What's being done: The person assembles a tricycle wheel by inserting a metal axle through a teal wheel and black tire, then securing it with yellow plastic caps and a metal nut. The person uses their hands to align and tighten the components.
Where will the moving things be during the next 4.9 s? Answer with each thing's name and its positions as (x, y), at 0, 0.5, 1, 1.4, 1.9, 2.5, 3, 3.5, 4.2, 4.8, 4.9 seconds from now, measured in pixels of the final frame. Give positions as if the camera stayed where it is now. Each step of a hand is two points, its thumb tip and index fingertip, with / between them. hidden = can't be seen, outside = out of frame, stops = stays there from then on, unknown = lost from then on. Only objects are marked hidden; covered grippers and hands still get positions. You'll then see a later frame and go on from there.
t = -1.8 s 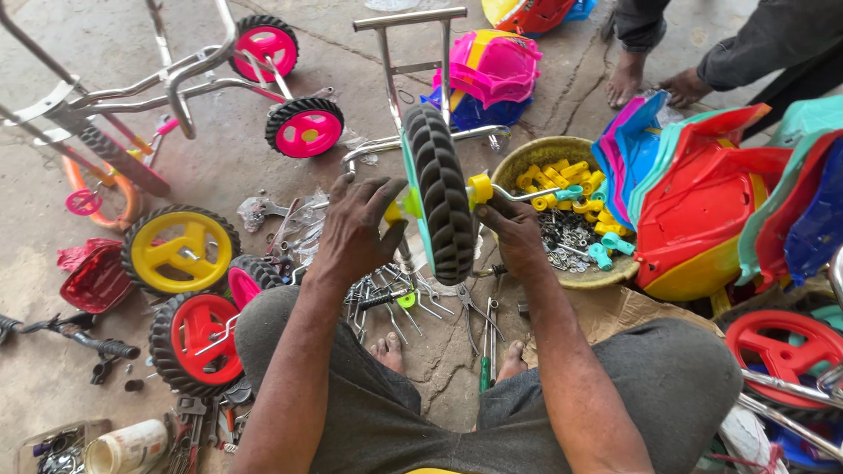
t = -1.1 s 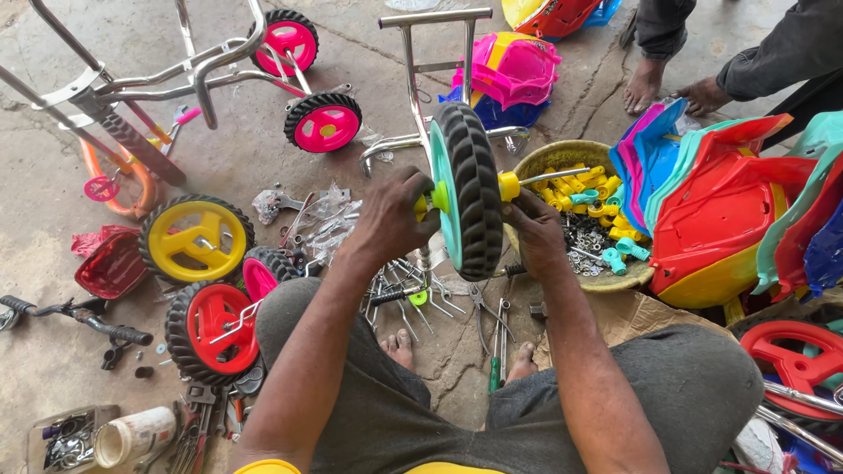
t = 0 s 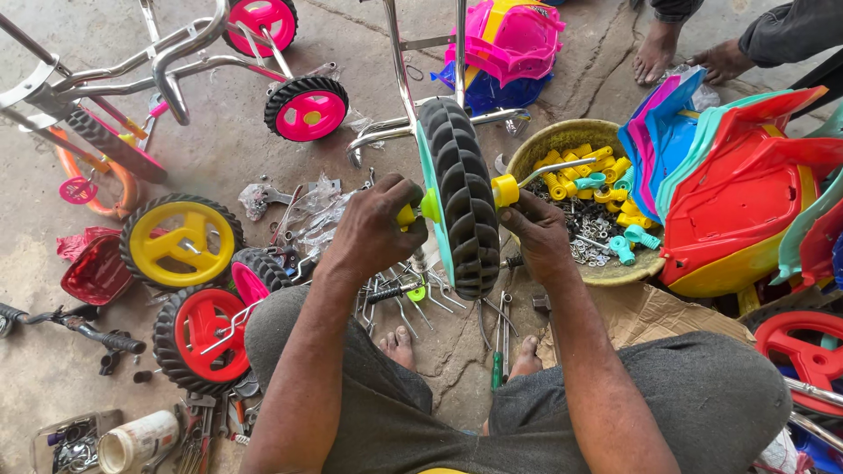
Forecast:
yellow plastic axle cap: (504, 191) (505, 191) (510, 192) (522, 186) hidden hidden (522, 187) (516, 188) (508, 187) stops
left hand: (421, 223)/(417, 202) (419, 222)/(417, 199) (432, 230)/(417, 199) (437, 230)/(428, 178) (431, 223)/(428, 179) (434, 231)/(428, 190) (435, 231)/(429, 190) (427, 227)/(420, 201) (410, 239)/(400, 238) (391, 217)/(406, 202) (400, 213)/(408, 201)
right hand: (504, 214)/(500, 190) (503, 217)/(498, 194) (509, 214)/(501, 193) (514, 210)/(506, 195) (515, 212)/(511, 193) (515, 213)/(511, 194) (512, 210)/(504, 195) (514, 210)/(503, 188) (506, 211)/(496, 190) (493, 208)/(484, 198) (491, 210)/(481, 201)

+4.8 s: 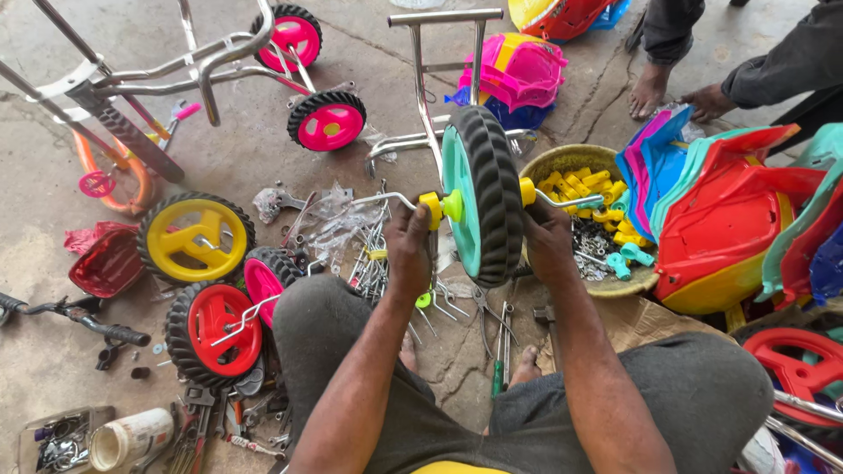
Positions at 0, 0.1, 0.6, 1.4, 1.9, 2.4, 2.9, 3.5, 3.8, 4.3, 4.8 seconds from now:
teal wheel with black tire and crank axle: (481, 196) (482, 197) (493, 195) (493, 202) (492, 201) (499, 190) (491, 194) (467, 194) (479, 197) (471, 204) (479, 200)
yellow plastic axle cap: (527, 192) (527, 193) (540, 192) (538, 194) (549, 187) (543, 176) (539, 190) (533, 192) (528, 182) (524, 192) (528, 185)
yellow plastic axle cap: (429, 211) (430, 211) (437, 202) (439, 209) (448, 211) (447, 208) (434, 204) (429, 215) (426, 220) (424, 216) (425, 210)
left hand: (421, 209)/(434, 198) (430, 206)/(435, 197) (450, 193)/(457, 202) (453, 198)/(453, 209) (461, 214)/(466, 232) (468, 200)/(458, 199) (449, 191)/(450, 198) (419, 191)/(427, 217) (421, 228)/(428, 208) (422, 226)/(431, 223) (437, 199)/(447, 216)
right hand: (513, 209)/(505, 199) (512, 210)/(502, 202) (524, 209)/(522, 196) (526, 207)/(532, 190) (520, 221)/(528, 209) (550, 179)/(534, 178) (517, 199)/(534, 189) (511, 194)/(514, 187) (510, 188)/(510, 180) (511, 197)/(506, 190) (513, 202)/(509, 191)

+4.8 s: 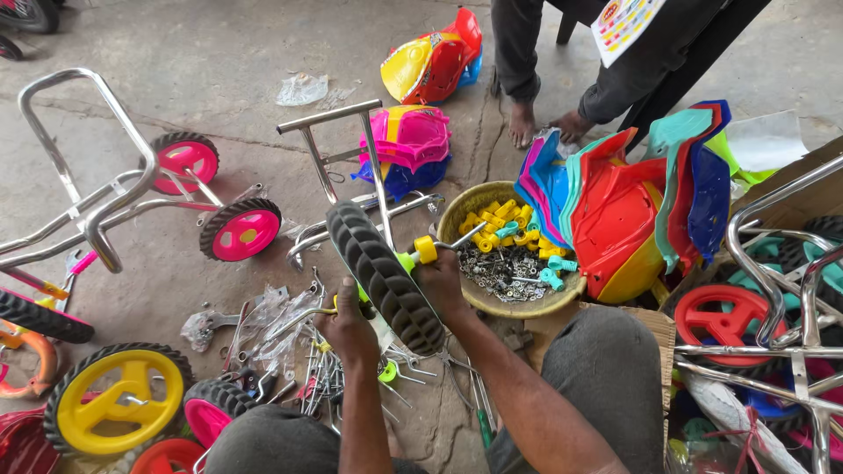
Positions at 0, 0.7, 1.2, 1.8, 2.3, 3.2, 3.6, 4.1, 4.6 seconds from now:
teal wheel with black tire and crank axle: (386, 276) (383, 282) (386, 282) (376, 276) (384, 270) (412, 249) (437, 252) (493, 327) (569, 348)
yellow plastic axle cap: (425, 249) (426, 253) (432, 255) (431, 258) (426, 250) hidden hidden (486, 271) hidden
yellow plastic axle cap: (337, 303) (348, 301) (351, 304) (337, 300) (348, 303) (328, 279) (394, 310) (483, 392) (597, 426)
left hand: (345, 289)/(361, 301) (322, 288)/(348, 301) (325, 294)/(348, 299) (318, 292)/(325, 282) (325, 288)/(346, 306) (332, 265)/(350, 267) (411, 334)/(391, 277) (473, 410)/(473, 359) (598, 473)/(564, 394)
right hand: (418, 267)/(411, 259) (414, 269)/(411, 263) (418, 265)/(417, 258) (416, 276)/(418, 268) (416, 260)/(413, 253) (437, 244)/(435, 236) (462, 228)/(443, 223) (497, 259)/(462, 277) (559, 331)/(522, 330)

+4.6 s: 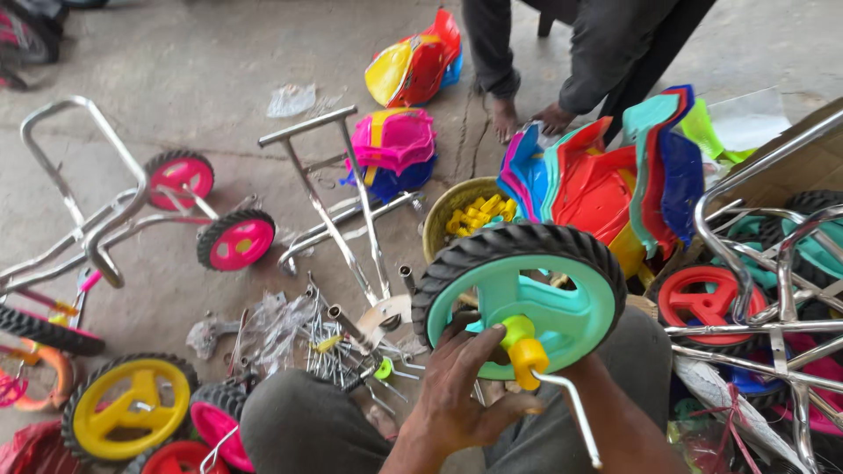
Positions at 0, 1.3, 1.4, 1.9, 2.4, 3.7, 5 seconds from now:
teal wheel with black tire and crank axle: (519, 300) (506, 322) (505, 319) (434, 277) (411, 231) (376, 237) (388, 235)
yellow plastic axle cap: hidden hidden hidden hidden (359, 247) hidden (340, 247)
yellow plastic axle cap: (528, 359) (533, 374) (535, 364) (481, 301) (457, 241) (431, 224) (440, 221)
left hand: (531, 404)/(495, 331) (477, 307)/(487, 308) (480, 309)/(489, 310) (393, 282)/(417, 273) (329, 257)/(346, 245) (335, 245)/(356, 223) (335, 240)/(359, 224)
right hand: (518, 290)/(487, 293) (505, 291)/(491, 290) (504, 292)/(491, 290) (573, 261)/(566, 250) (466, 212)/(449, 201) (418, 249)/(423, 209) (428, 245)/(427, 205)

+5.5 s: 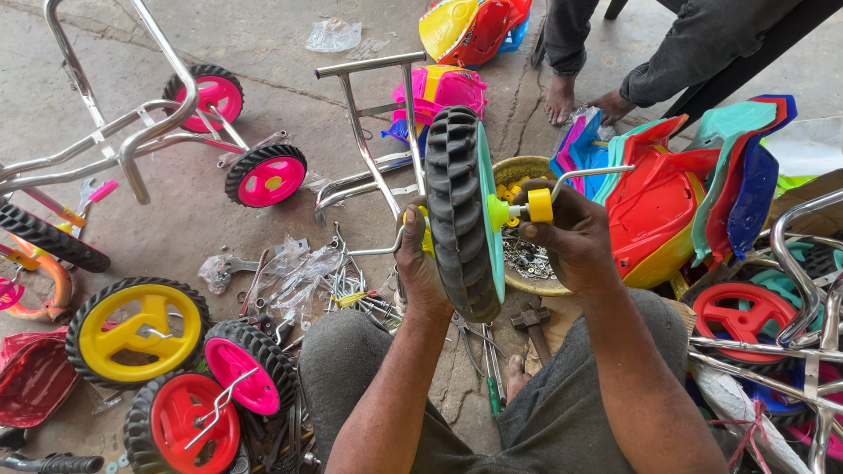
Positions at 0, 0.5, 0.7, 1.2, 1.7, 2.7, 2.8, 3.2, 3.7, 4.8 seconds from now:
teal wheel with black tire and crank axle: (464, 215) (461, 214) (463, 216) (432, 197) (394, 179) (382, 202) (392, 204) (416, 213) (421, 212) (430, 213)
yellow plastic axle cap: (424, 226) (424, 244) (418, 241) (405, 234) (393, 227) hidden hidden hidden hidden hidden
yellow plastic axle cap: (539, 205) (556, 199) (567, 191) (698, 161) (582, 223) (539, 244) (536, 246) (522, 253) (588, 170) (591, 199)
left hand: (410, 212)/(431, 196) (409, 214)/(436, 195) (412, 213)/(442, 197) (397, 214)/(415, 190) (398, 200)/(415, 179) (397, 242)/(411, 227) (402, 242)/(415, 227) (409, 231)/(420, 215) (374, 226)/(398, 204) (377, 215)/(409, 195)
right hand: (526, 230)/(529, 188) (555, 213)/(564, 182) (573, 210)/(578, 178) (700, 181)/(711, 154) (584, 213)/(584, 207) (511, 265)/(505, 257) (509, 262)/(505, 257) (505, 250)/(511, 247) (590, 150)/(592, 131) (597, 208)/(605, 167)

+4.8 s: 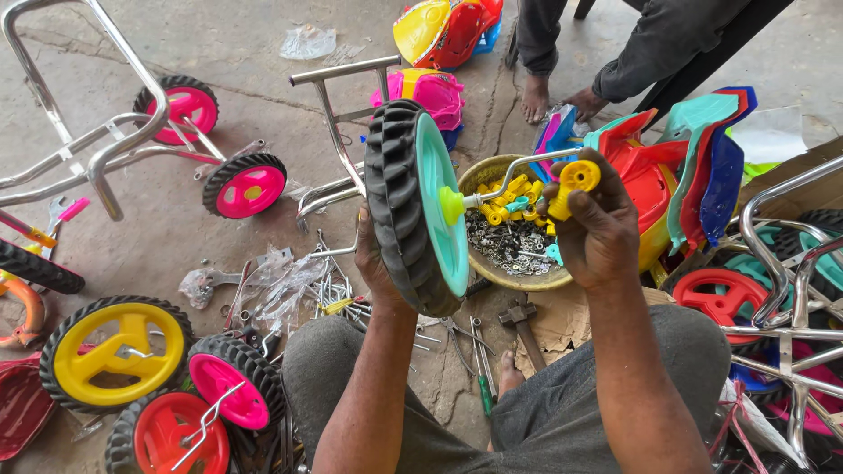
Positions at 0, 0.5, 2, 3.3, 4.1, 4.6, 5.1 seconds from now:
teal wheel with black tire and crank axle: (416, 207) (423, 209) (419, 208) (413, 225) (418, 220) (413, 223) (410, 223)
yellow plastic axle cap: hidden hidden (372, 218) (367, 252) stops
yellow plastic axle cap: (574, 186) (583, 166) (521, 184) (452, 207) (458, 208) (453, 209) (451, 210)
left hand: (363, 211)/(395, 189) (369, 208)/(396, 191) (369, 209)/(388, 194) (388, 264)/(363, 226) (384, 256)/(363, 221) (383, 269)/(365, 228) (381, 269)/(368, 244)
right hand: (581, 194)/(587, 153) (569, 185)/(593, 132) (545, 184)/(521, 162) (456, 231)/(446, 211) stops

